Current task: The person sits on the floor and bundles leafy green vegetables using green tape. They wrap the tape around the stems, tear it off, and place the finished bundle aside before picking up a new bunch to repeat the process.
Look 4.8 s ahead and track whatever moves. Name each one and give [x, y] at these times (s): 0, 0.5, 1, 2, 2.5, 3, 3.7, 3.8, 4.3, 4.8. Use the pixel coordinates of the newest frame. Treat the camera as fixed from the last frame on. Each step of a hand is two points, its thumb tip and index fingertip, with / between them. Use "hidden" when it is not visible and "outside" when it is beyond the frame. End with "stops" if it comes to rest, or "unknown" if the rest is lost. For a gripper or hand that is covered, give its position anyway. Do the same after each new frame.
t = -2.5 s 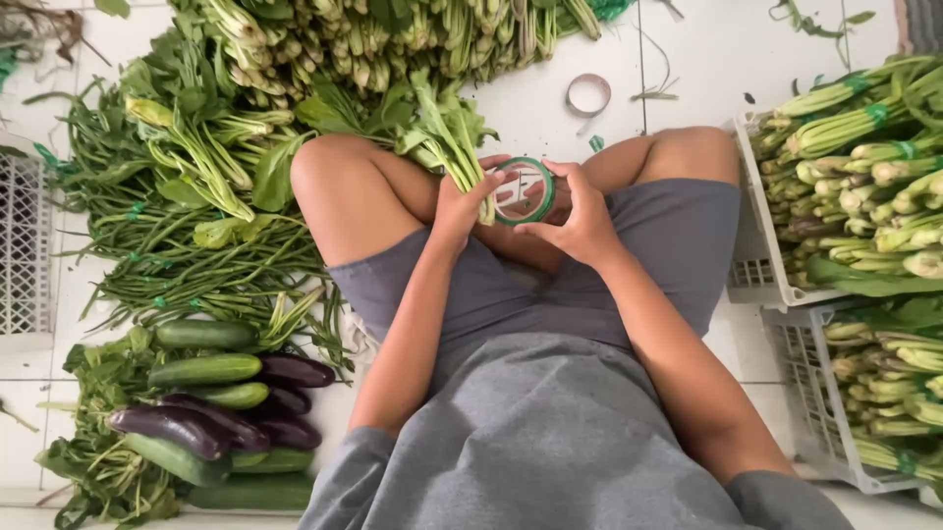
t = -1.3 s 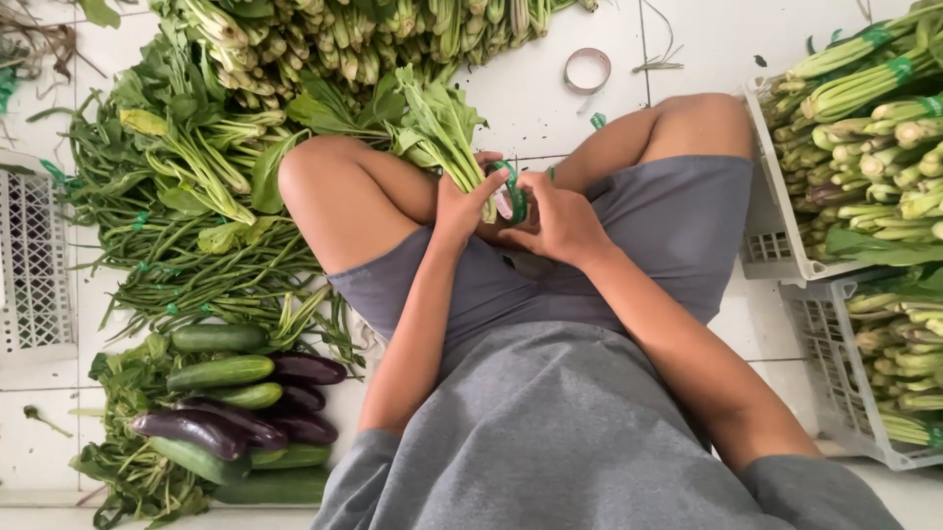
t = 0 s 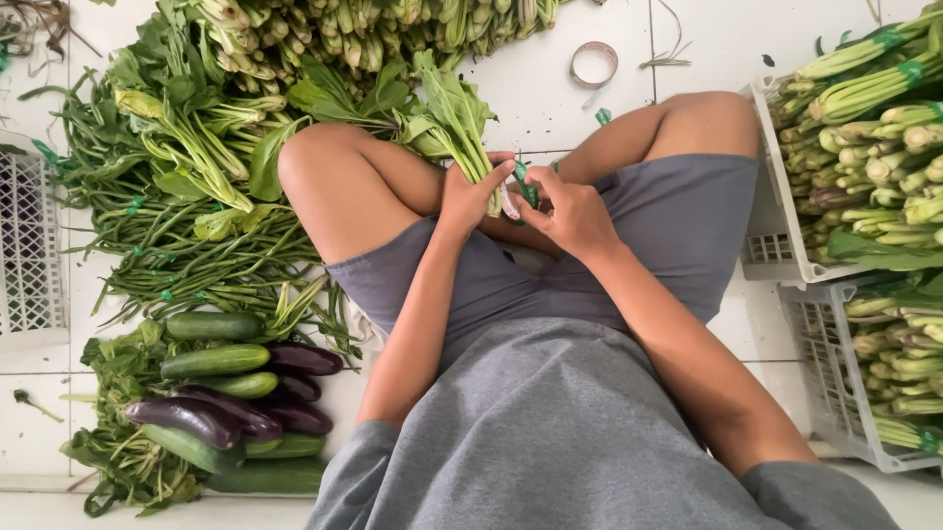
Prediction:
bunch of leafy greens: [460, 132] [458, 131] [457, 130] [467, 150] [427, 153] [433, 154] [434, 158] [436, 157] [434, 160] [458, 163]
green printed tape roll: [519, 187] [520, 187] [515, 193] [532, 236] [503, 198] [503, 200] [503, 200] [504, 198] [501, 195] [522, 197]
left hand: [515, 168]/[510, 156] [513, 167]/[509, 157] [510, 171]/[506, 158] [537, 222]/[506, 221] [508, 201]/[486, 184] [511, 197]/[492, 172] [509, 196]/[492, 173] [508, 195]/[491, 172] [508, 192]/[490, 169] [526, 220]/[509, 206]
right hand: [514, 198]/[530, 183] [514, 203]/[525, 175] [530, 218]/[537, 202] [527, 292]/[552, 199] [524, 227]/[529, 202] [511, 219]/[516, 198] [511, 216]/[519, 206] [514, 214]/[527, 216] [516, 214]/[519, 203] [545, 189]/[536, 186]

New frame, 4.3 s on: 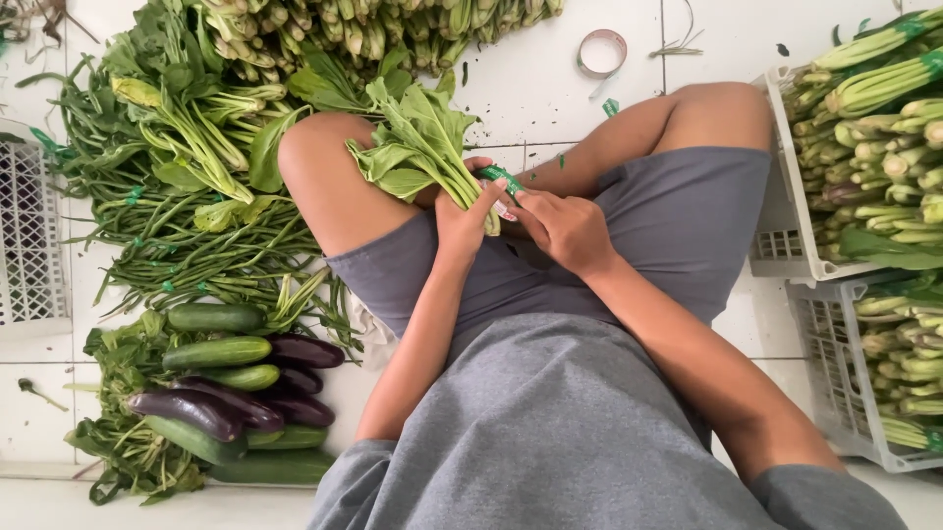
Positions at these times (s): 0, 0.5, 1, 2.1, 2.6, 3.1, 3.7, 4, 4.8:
bunch of leafy greens: [433, 152] [457, 155] [459, 155] [446, 154] [446, 154] [445, 154] [452, 152] [466, 156] [477, 163]
green printed tape roll: [501, 188] [523, 191] [514, 189] [513, 194] [513, 194] [511, 193] [514, 193] [520, 202] [531, 208]
left hand: [508, 185]/[490, 162] [526, 214]/[509, 200] [532, 216]/[517, 195] [508, 184]/[500, 188] [509, 183]/[500, 188] [511, 185]/[502, 188] [516, 193]/[508, 188] [517, 203]/[511, 196] [525, 236]/[522, 206]
right hand: [516, 208]/[519, 197] [545, 183]/[536, 179] [528, 202]/[525, 182] [513, 209]/[527, 203] [513, 208]/[532, 202] [513, 209]/[532, 211] [513, 221]/[517, 180] [528, 208]/[527, 166] [549, 181]/[544, 180]

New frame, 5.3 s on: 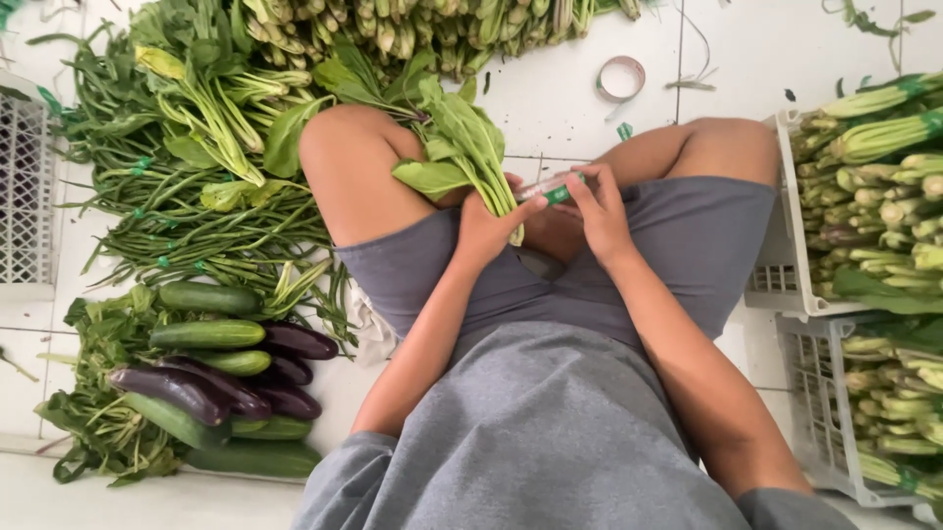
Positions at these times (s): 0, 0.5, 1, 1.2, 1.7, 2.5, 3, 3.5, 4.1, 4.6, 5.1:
left hand: [544, 205]/[521, 185] [543, 204]/[520, 176] [540, 200]/[527, 186] [544, 202]/[519, 180] [543, 199]/[518, 180] [529, 182]/[519, 179] [528, 191]/[515, 179] [531, 194]/[519, 183] [528, 194]/[524, 184] [532, 206]/[531, 193] [538, 205]/[511, 183]
right hand: [571, 176]/[574, 169] [600, 164]/[579, 164] [594, 158]/[565, 167] [591, 171]/[567, 164] [583, 177]/[564, 159] [583, 181]/[560, 163] [570, 193]/[559, 203] [569, 187]/[572, 217] [597, 185]/[581, 203] [594, 183]/[579, 205] [585, 165]/[571, 160]

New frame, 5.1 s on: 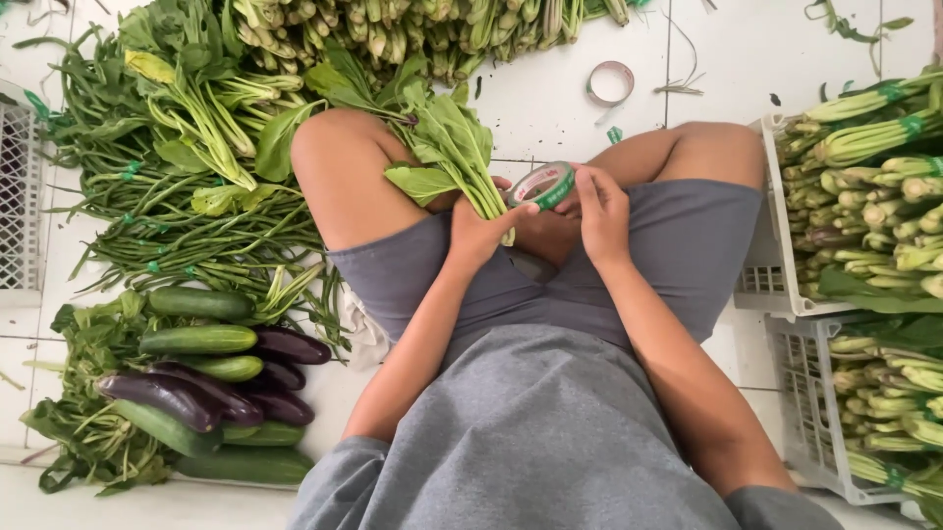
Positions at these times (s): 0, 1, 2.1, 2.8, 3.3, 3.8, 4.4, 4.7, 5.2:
left hand: [535, 210]/[508, 187] [532, 206]/[504, 181] [527, 206]/[497, 185] [526, 200]/[503, 176] [535, 210]/[502, 164] [532, 194]/[504, 192] [509, 184]/[497, 192] [514, 189]/[501, 176] [502, 189]/[493, 184]
right hand: [581, 171]/[567, 166] [591, 172]/[563, 163] [556, 187]/[556, 158] [564, 187]/[552, 155] [545, 198]/[555, 159] [567, 185]/[548, 170] [598, 169]/[569, 166] [567, 170]/[546, 205] [565, 183]/[555, 190]

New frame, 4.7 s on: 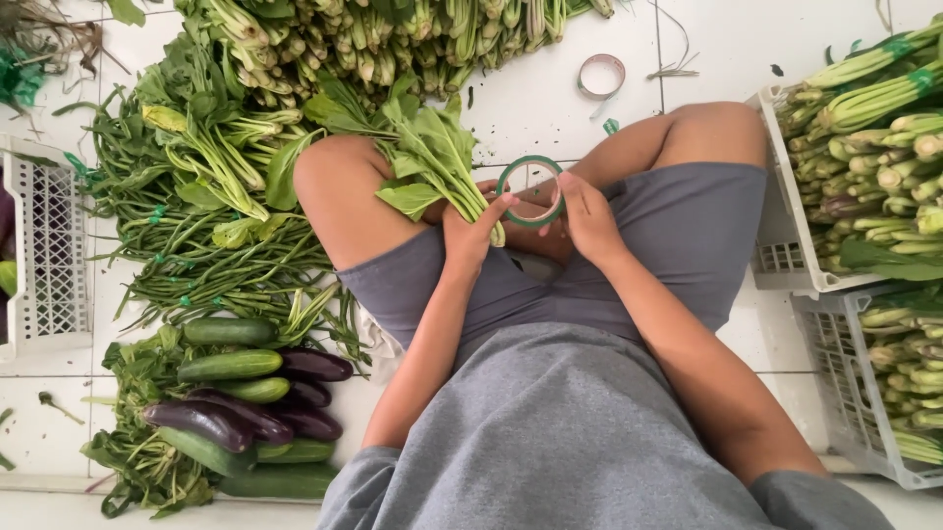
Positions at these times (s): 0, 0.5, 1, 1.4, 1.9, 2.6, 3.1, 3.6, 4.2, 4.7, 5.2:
bunch of leafy greens: [439, 166] [438, 169] [441, 169] [448, 172] [434, 168] [438, 167] [456, 174] [462, 154] [446, 162] [438, 167] [445, 180]
left hand: [509, 195]/[496, 184] [498, 196]/[490, 192] [506, 199]/[493, 180] [515, 208]/[499, 182] [516, 201]/[502, 199] [517, 204]/[498, 198] [521, 207]/[506, 192] [542, 204]/[509, 178] [525, 206]/[495, 180] [507, 198]/[492, 206] [502, 207]/[497, 215]
right hand: [560, 172]/[543, 207] [560, 184]/[551, 192] [553, 190]/[549, 196] [562, 176]/[566, 172] [583, 168]/[564, 164] [545, 187]/[538, 174] [564, 168]/[537, 204] [556, 184]/[551, 160] [583, 152]/[546, 180] [550, 183]/[535, 156] [516, 228]/[541, 165]

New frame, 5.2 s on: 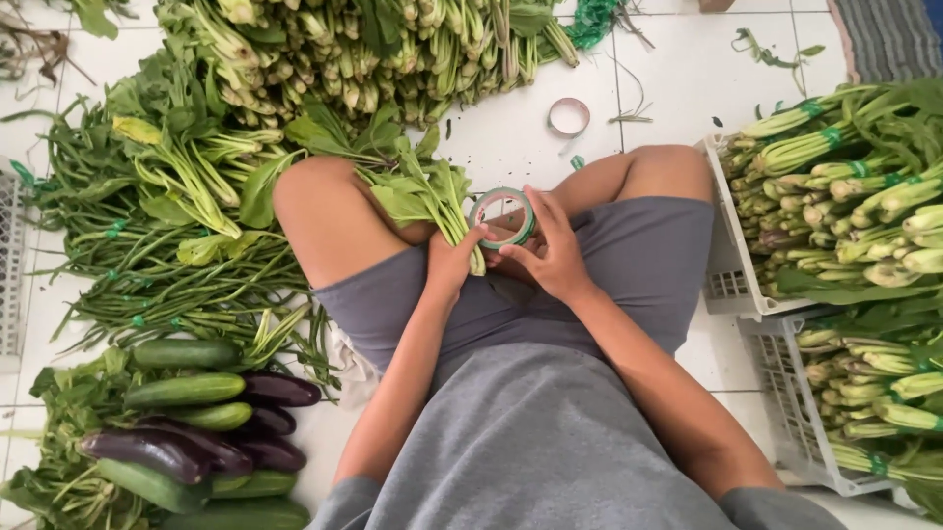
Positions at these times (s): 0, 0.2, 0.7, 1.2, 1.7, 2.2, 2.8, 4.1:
green printed tape roll: [502, 218] [504, 219] [510, 221] [502, 205] [502, 208] [507, 208] [506, 214] [520, 202]
left hand: [488, 225]/[483, 232] [491, 225]/[481, 230] [500, 224]/[483, 231] [499, 226]/[488, 225] [502, 228]/[486, 219] [511, 237]/[483, 226] [509, 236]/[480, 205] [503, 228]/[482, 215]
right hand: [502, 246]/[527, 186] [501, 247]/[528, 184] [551, 204]/[536, 192] [529, 227]/[534, 194] [530, 220]/[532, 188] [543, 211]/[535, 193] [535, 211]/[529, 191] [561, 188]/[530, 186]

